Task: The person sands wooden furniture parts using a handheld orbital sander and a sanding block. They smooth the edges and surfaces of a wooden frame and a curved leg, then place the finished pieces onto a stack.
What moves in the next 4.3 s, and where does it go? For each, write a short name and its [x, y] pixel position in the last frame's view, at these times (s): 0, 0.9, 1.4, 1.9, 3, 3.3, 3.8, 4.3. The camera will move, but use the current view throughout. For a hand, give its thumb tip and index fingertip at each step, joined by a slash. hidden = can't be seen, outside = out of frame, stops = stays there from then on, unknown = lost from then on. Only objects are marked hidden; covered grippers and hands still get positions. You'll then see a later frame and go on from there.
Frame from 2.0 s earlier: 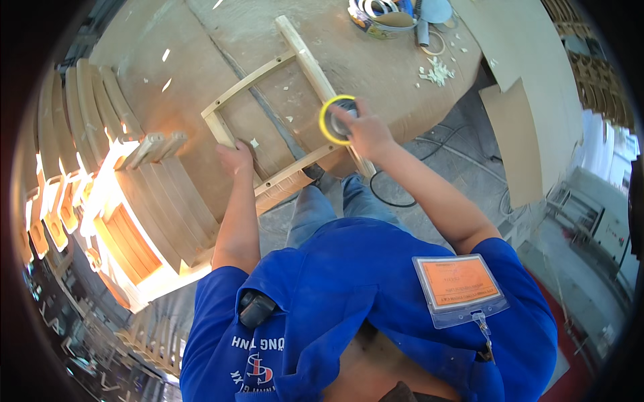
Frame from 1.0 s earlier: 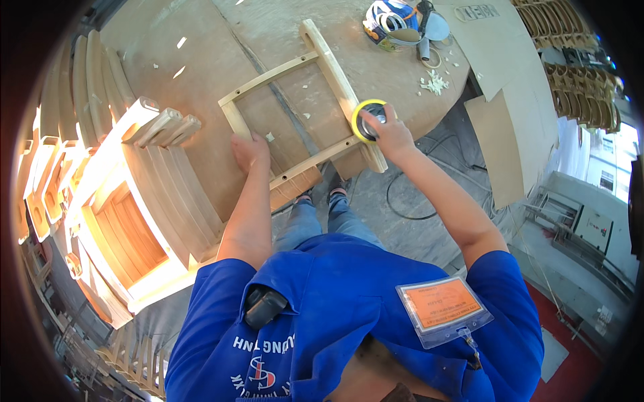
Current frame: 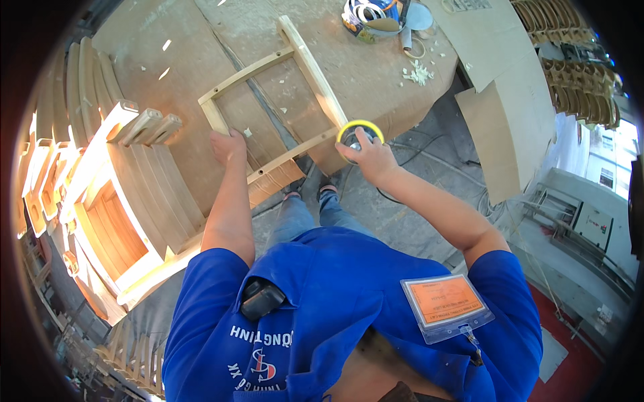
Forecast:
orbital sander with yellow pad: [359, 142] [369, 138] [363, 154] [382, 153] [361, 157] [369, 154] [378, 154] [347, 159]
right hand: [363, 159]/[337, 147] [374, 143]/[376, 113] [365, 172]/[343, 157] [385, 157]/[392, 129] [364, 178]/[354, 154] [376, 164]/[375, 132] [384, 163]/[387, 129] [341, 176]/[323, 159]

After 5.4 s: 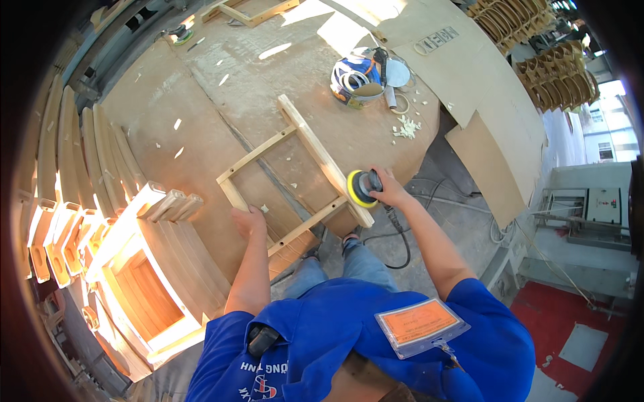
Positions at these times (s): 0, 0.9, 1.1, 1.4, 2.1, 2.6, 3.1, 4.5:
wooden frame with a long curved rail: [294, 177] [277, 198] [275, 200] [275, 201] [279, 198] [281, 196] [284, 190] [290, 189]
orbital sander with yellow pad: [365, 187] [346, 135] stops
round sandpaper disc: [396, 73] [396, 73] [396, 73] [396, 73] [399, 72] [360, 135] [331, 177] [262, 128]
left hand: [250, 207]/[239, 212] [275, 220]/[250, 220] [307, 219]/[286, 214] [305, 219]/[286, 215] [307, 216]/[286, 212] [303, 213]/[281, 208] [258, 214]/[233, 209] [263, 215]/[240, 209]
right hand: [372, 195]/[370, 165] [342, 148]/[332, 121] [350, 133]/[346, 109] [394, 72]/[408, 69] [393, 71]/[395, 69] [349, 143]/[334, 129] [331, 189]/[321, 171] [269, 128]/[261, 119]

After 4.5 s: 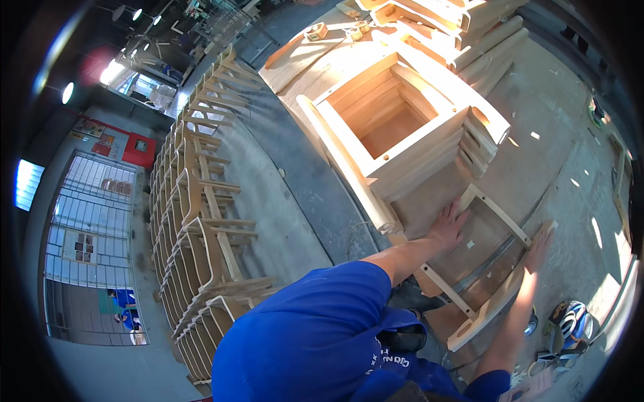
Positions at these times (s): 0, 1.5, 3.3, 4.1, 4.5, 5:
wooden frame with a long curved rail: [481, 263] [478, 257] [476, 257] [471, 256] [476, 252] [468, 235]
round sandpaper disc: [543, 238] [535, 262] [549, 222] [545, 229] [473, 334] [499, 296]
left hand: [460, 235]/[466, 211] [454, 232]/[461, 205] [455, 232]/[462, 208] [452, 224]/[460, 201] [452, 223]/[461, 198] [452, 215]/[460, 189]
right hand: [536, 238]/[543, 228] [522, 258]/[535, 247] [539, 230]/[544, 220] [529, 228]/[534, 220] [450, 331]/[465, 321] [480, 291]/[498, 280]

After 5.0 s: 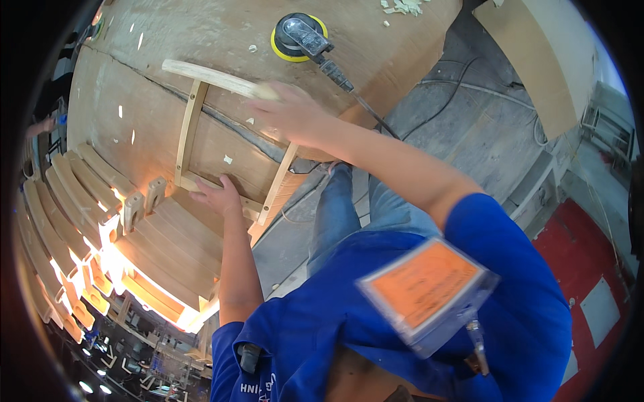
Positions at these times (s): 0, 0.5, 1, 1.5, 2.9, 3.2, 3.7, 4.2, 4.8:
wooden frame with a long curved rail: [240, 141] [256, 138] [250, 134] [253, 130] stops
round sandpaper disc: [270, 97] [387, 149] [315, 114] [355, 134] [223, 51] [218, 45] [231, 49] [223, 48] [215, 37]
left hand: [221, 176]/[194, 180] [224, 172]/[196, 171] [227, 171]/[199, 170] [230, 172]/[201, 170] [234, 168]/[208, 167] stops
right hand: [278, 121]/[252, 109] [374, 178]/[365, 153] [315, 141]/[299, 124] [345, 162]/[332, 150] [219, 58]/[205, 47] [228, 59]/[213, 49] [227, 57]/[207, 49] [221, 55]/[209, 47] [215, 51]/[203, 42]

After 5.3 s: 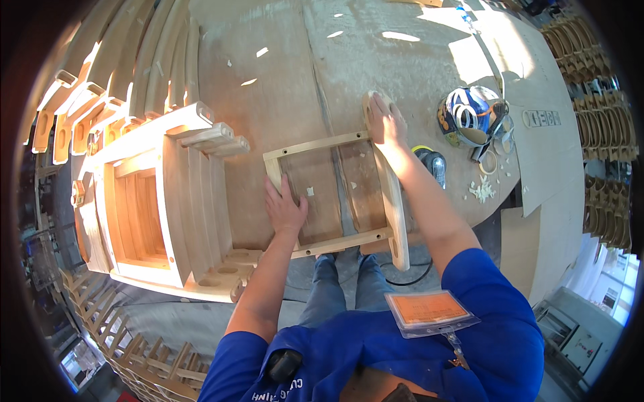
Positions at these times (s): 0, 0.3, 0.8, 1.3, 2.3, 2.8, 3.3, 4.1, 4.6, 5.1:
wooden frame with a long curved rail: [340, 191] [341, 191] [340, 190] [339, 189] [349, 189] [352, 191] [356, 191] [356, 190] [339, 190] [339, 192]
round sandpaper disc: [380, 107] [383, 129] [386, 149] [384, 158] [383, 150] [399, 138] [399, 145] [398, 178] [372, 124] [373, 124]
right hand: [372, 113]/[369, 96] [376, 136]/[373, 118] [379, 156]/[377, 139] [375, 169]/[374, 150] [377, 156]/[377, 136] [390, 138]/[388, 126] [391, 139]/[392, 121] [392, 158]/[403, 149] [365, 105]/[382, 100] [366, 104]/[378, 95]

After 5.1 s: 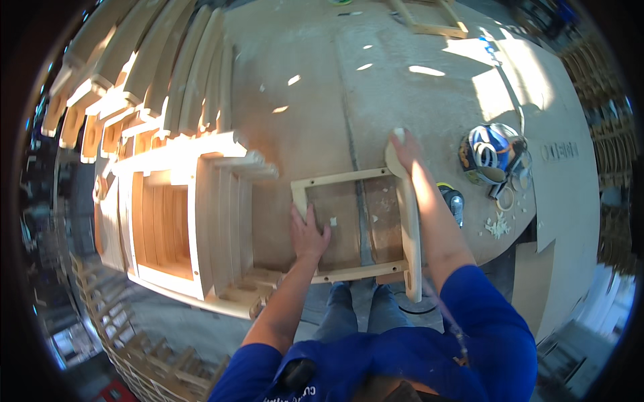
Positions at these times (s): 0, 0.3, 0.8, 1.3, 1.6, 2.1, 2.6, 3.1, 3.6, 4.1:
round sandpaper disc: [397, 159] [400, 198] [399, 186] [401, 206] [387, 142] [402, 260] [402, 256] [397, 222] [423, 340] [449, 342]
left hand: [325, 228]/[308, 207] [324, 227]/[308, 204] [323, 227]/[306, 204] [324, 226]/[307, 204] [321, 225]/[304, 203] [320, 225]/[304, 202] [309, 218]/[300, 198] [303, 215]/[298, 196] [316, 212]/[309, 193] [418, 242]/[399, 217]
right hand: [392, 139]/[403, 130] [395, 173]/[407, 160] [393, 156]/[401, 144] [397, 179]/[410, 167] [385, 123]/[398, 119] [402, 235]/[415, 221] [399, 237]/[413, 219] [396, 206]/[413, 191] [426, 324]/[437, 312] [464, 334]/[476, 325]

